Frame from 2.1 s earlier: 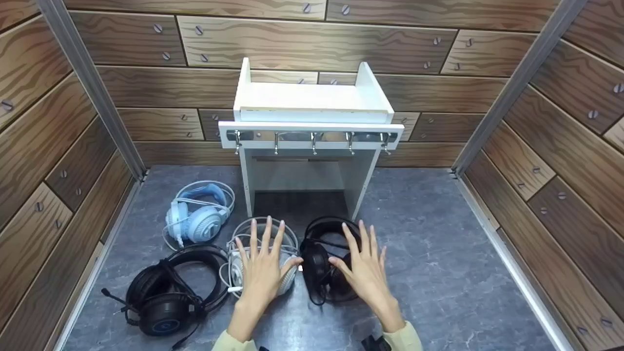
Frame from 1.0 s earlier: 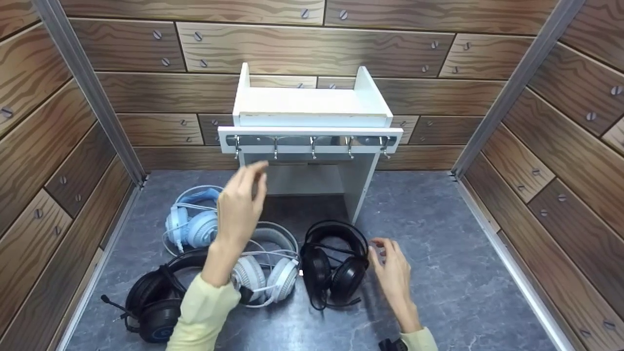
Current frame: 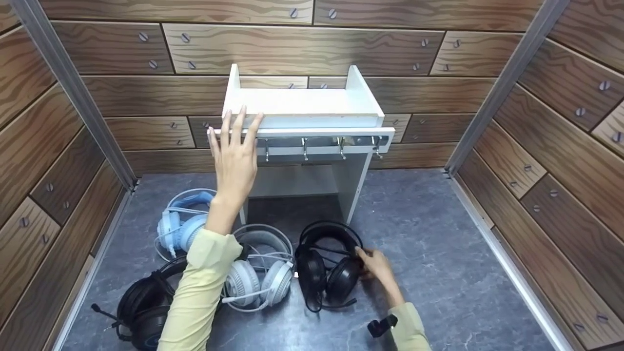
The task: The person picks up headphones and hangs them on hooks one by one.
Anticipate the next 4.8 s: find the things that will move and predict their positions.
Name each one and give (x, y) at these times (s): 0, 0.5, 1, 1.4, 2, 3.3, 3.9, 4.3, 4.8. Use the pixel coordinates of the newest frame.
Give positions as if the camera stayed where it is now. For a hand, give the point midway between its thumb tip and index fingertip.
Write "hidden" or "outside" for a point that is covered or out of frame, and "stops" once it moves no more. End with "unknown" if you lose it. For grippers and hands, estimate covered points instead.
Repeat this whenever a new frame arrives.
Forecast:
black headphones: (328, 264) (327, 264) (330, 265) (337, 262) (351, 252) (377, 207) (373, 201) (372, 197) (370, 192)
right hand: (367, 251) (369, 247) (374, 248) (381, 246) (398, 238) (425, 199) (419, 197) (417, 194) (414, 189)

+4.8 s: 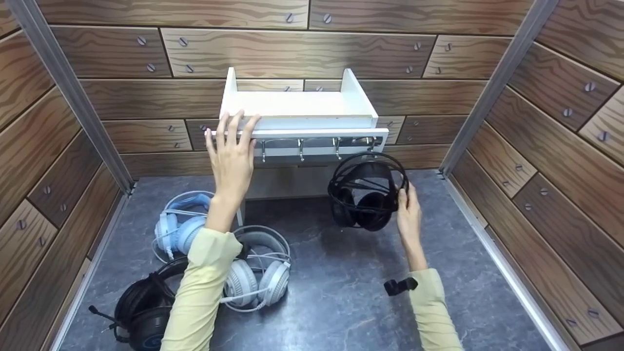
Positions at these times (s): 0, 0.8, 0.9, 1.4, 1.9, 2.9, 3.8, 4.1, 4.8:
white headphones: (257, 268) (257, 268) (257, 268) (257, 268) (257, 268) (256, 267) (264, 263) (274, 259) (305, 241)
right hand: (408, 189) (398, 205) (387, 208) (340, 223) (313, 237) (295, 251) (306, 239) (319, 237) (354, 223)

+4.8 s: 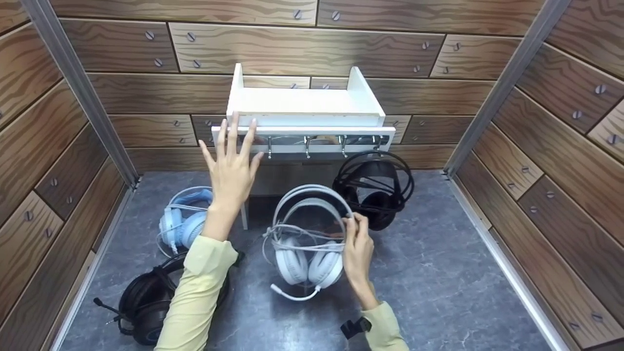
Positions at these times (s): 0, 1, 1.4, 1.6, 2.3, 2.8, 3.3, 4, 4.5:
white headphones: (310, 239) (333, 206) stops
right hand: (358, 221) (383, 193) (380, 195) (379, 195) (396, 188) (377, 150) (365, 133) stops

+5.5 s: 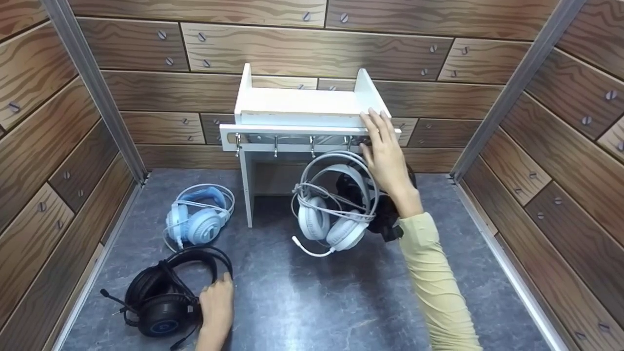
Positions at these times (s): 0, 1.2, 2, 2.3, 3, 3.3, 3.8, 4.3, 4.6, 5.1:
black headphones with blue logo: (176, 292) (180, 261) (189, 268) (203, 266) (266, 251) (291, 240) (305, 220) (308, 210) (304, 209) (300, 208)
left hand: (237, 284) (204, 263) (176, 262) (181, 254) (238, 213) (268, 200) (286, 179) (297, 170) (291, 172) (287, 173)

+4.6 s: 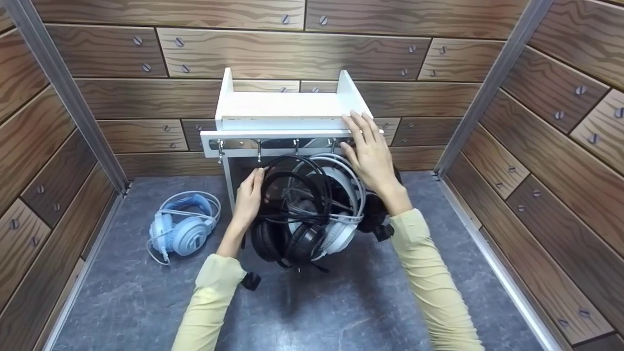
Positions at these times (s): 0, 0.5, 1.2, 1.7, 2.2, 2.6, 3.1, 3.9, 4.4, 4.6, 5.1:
light blue headphones: (183, 225) (183, 225) (183, 225) (183, 225) (183, 225) (183, 225) (184, 223) (188, 235) (197, 246) (201, 253) (210, 269)
left hand: (276, 176) (273, 177) (270, 178) (251, 187) (207, 210) (204, 226) (207, 230) (216, 242) (224, 254) (228, 260) (239, 276)

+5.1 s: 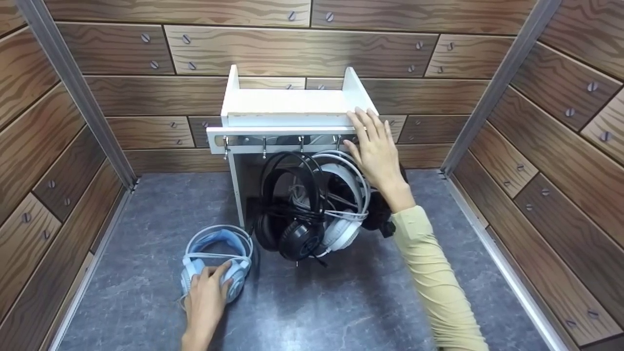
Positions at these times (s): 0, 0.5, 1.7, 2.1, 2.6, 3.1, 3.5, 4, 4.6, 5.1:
light blue headphones: (215, 263) (219, 268) (218, 273) (219, 273) (213, 270) (204, 264) (206, 259) (222, 245) (250, 219) (250, 210)
left hand: (244, 271) (248, 278) (196, 267) (196, 263) (194, 257) (181, 258) (184, 251) (202, 231) (233, 201) (239, 191)

